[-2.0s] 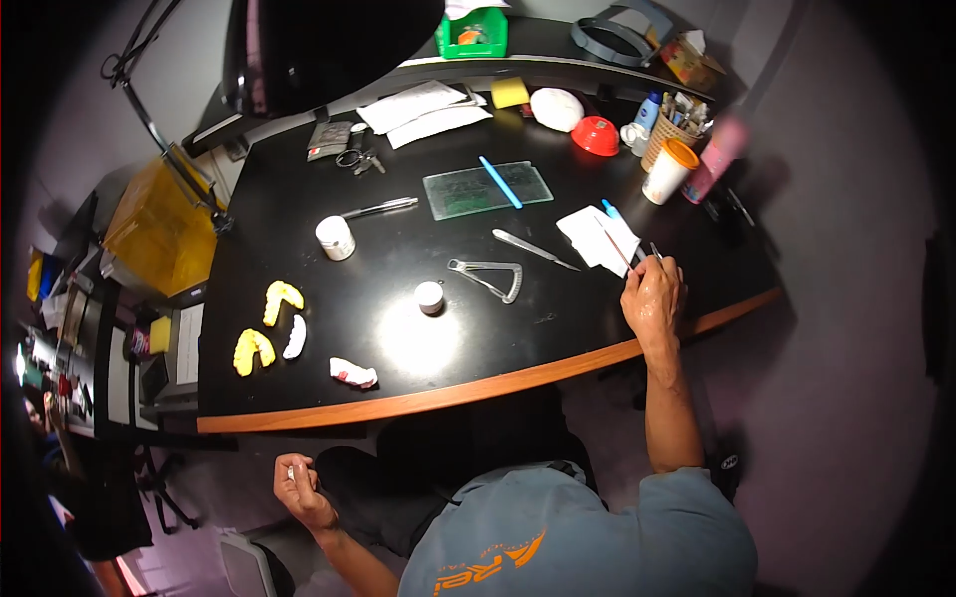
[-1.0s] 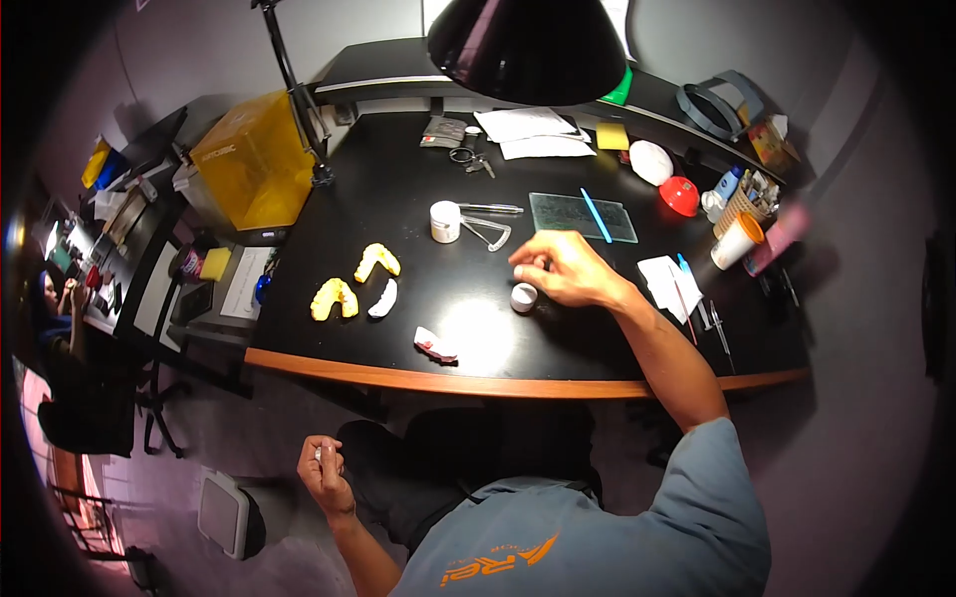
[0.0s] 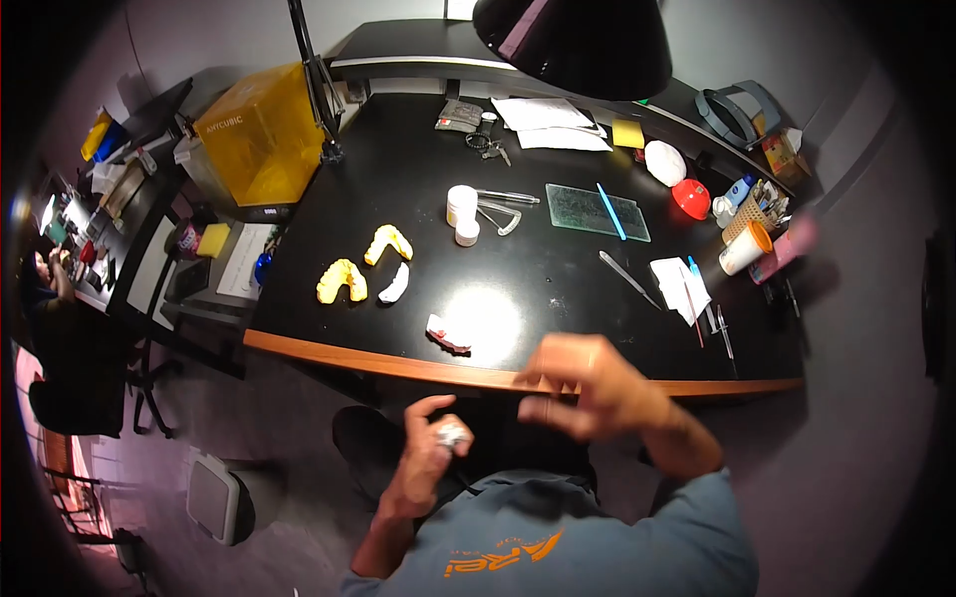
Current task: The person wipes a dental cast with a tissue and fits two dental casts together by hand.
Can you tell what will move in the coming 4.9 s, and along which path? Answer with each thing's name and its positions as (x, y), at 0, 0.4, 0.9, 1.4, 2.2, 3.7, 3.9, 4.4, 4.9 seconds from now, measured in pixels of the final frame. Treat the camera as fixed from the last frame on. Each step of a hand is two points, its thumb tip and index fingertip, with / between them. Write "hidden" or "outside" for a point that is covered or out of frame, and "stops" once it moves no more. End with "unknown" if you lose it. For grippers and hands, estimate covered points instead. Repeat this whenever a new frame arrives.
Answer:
crumpled white tissue: (450, 436) (522, 439) (582, 259) (548, 276) (582, 300) (488, 363) (484, 364) (492, 360) (505, 366)
left hand: (445, 448)/(444, 394) (512, 450)/(505, 387) (410, 441)/(408, 416) (430, 444)/(428, 419) (413, 446)/(411, 423) (501, 418)/(503, 411) (545, 410)/(540, 406) (547, 387)/(532, 395) (438, 467)/(432, 464)
right hand: (528, 415)/(525, 386) (528, 446)/(530, 435) (585, 253)/(587, 250) (568, 281)/(550, 274) (588, 299)/(586, 296) (516, 362)/(523, 339) (526, 364)/(529, 342) (533, 368)/(535, 348) (611, 491)/(604, 490)

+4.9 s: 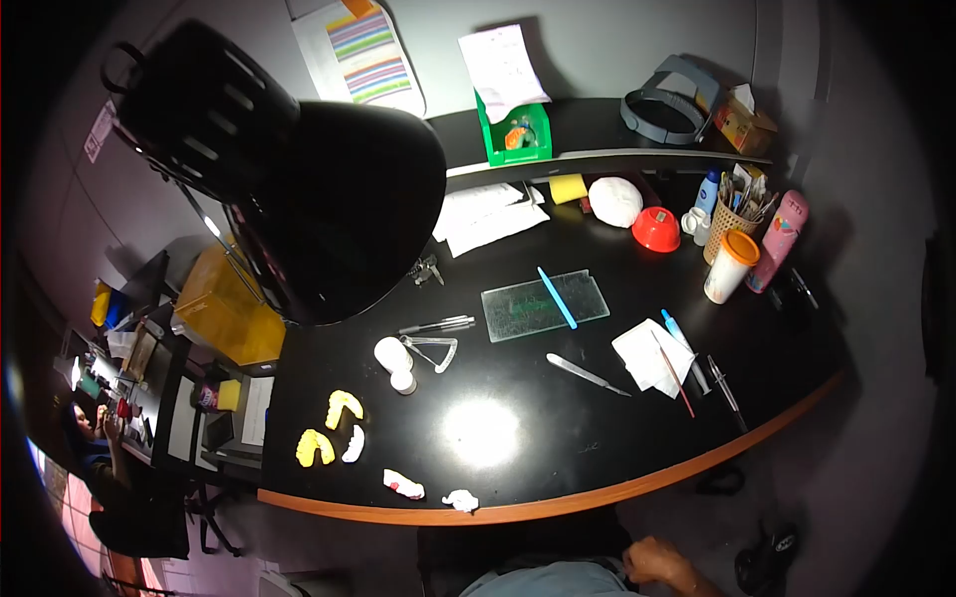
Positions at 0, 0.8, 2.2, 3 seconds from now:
left hand: (446, 575)/(442, 572) (447, 580)/(445, 581) (442, 584)/(439, 588) (413, 589)/(439, 573)
right hand: (632, 567)/(627, 565) (630, 590)/(633, 580) (629, 592)/(629, 590) (560, 575)/(557, 563)

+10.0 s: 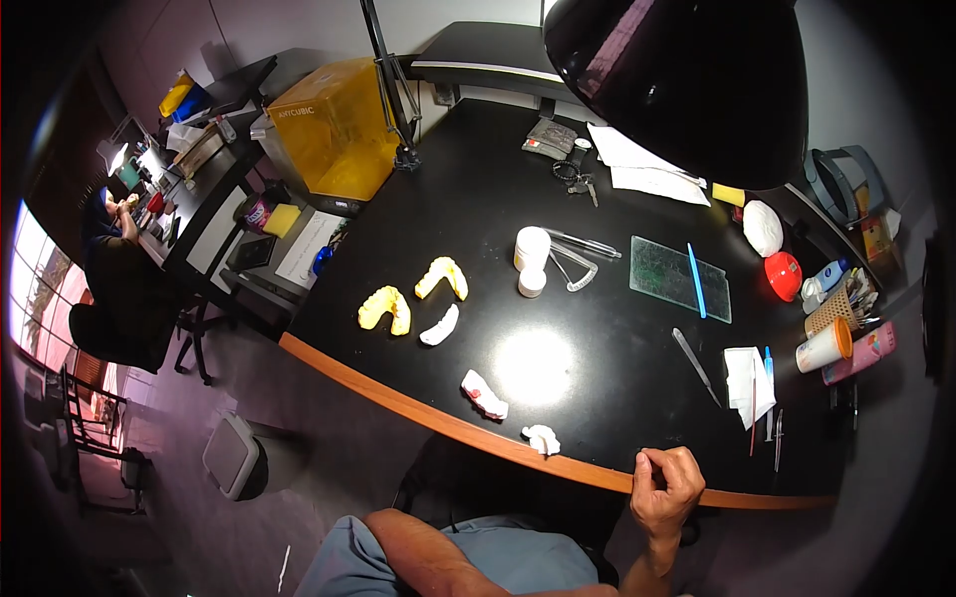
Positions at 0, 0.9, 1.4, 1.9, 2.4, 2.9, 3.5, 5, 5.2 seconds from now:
yellow lower dental cast: (442, 273) (442, 273) (431, 273) (558, 340) (594, 353) (645, 296) (630, 304) stops
yellow upper dental cast: (384, 307) (384, 307) (384, 307) (395, 307) (390, 303) (600, 265) (607, 271) (611, 295) (610, 295)

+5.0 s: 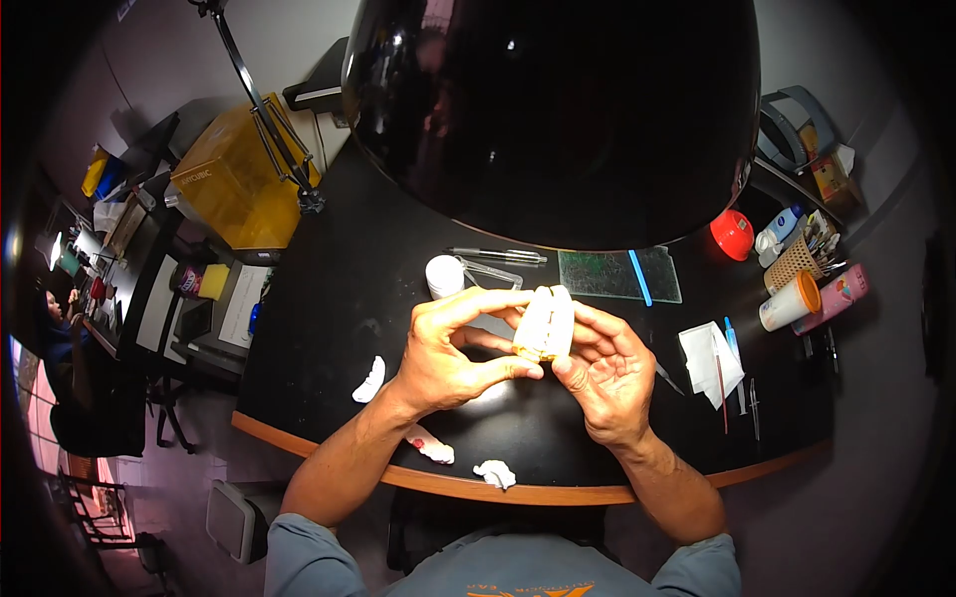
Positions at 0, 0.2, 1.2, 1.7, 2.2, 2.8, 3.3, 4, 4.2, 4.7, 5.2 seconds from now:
yellow lower dental cast: (559, 324) (557, 325) (557, 329) (558, 333) (564, 325) (559, 347) stops
left hand: (536, 369)/(535, 291) (537, 367)/(536, 288) (537, 370)/(537, 294) (533, 354)/(537, 297) (527, 359)/(541, 303) (538, 380)/(548, 311) stops
right hand: (552, 364)/(568, 307) (549, 366)/(567, 309) (553, 362)/(569, 310) (558, 349)/(569, 313) (546, 362)/(580, 309) (533, 376)/(576, 352) (536, 374)/(570, 359) stops

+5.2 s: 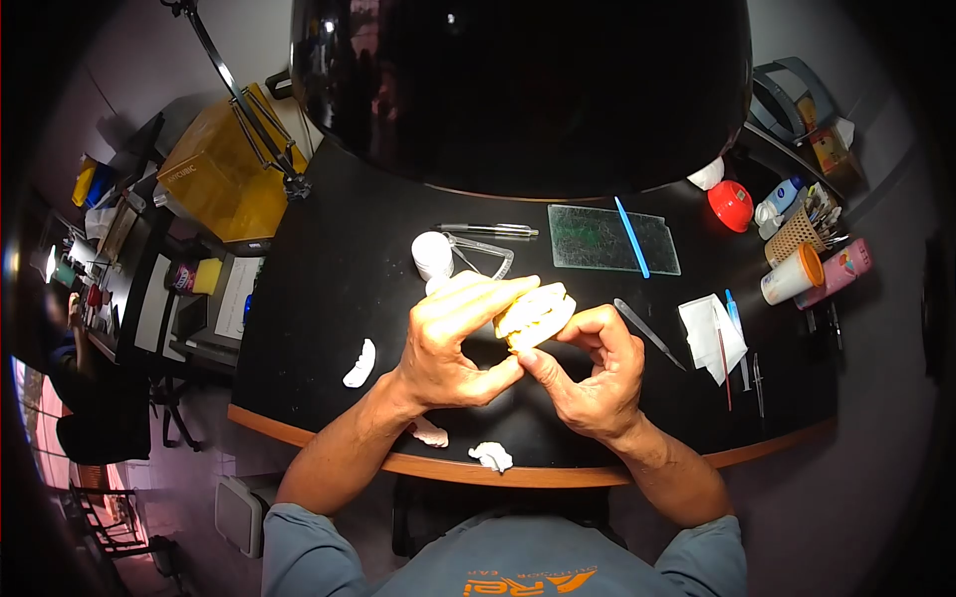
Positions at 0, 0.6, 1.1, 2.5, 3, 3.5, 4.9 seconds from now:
yellow lower dental cast: (544, 324) (539, 319) (527, 323) (525, 335) (525, 312) (522, 337) (522, 339)
yellow upper dental cast: (529, 309) (522, 301) (514, 288) (515, 294) (510, 294) (518, 317) (518, 319)
left hand: (519, 345)/(532, 282) (519, 344)/(525, 270) (517, 323)/(510, 257) (513, 328)/(521, 273) (511, 336)/(514, 264) (495, 345)/(520, 297) (496, 349)/(521, 299)
right hand: (525, 353)/(555, 334) (526, 349)/(552, 332) (537, 345)/(561, 303) (522, 359)/(552, 280) (527, 353)/(556, 276) (525, 349)/(541, 302) (523, 354)/(540, 306)

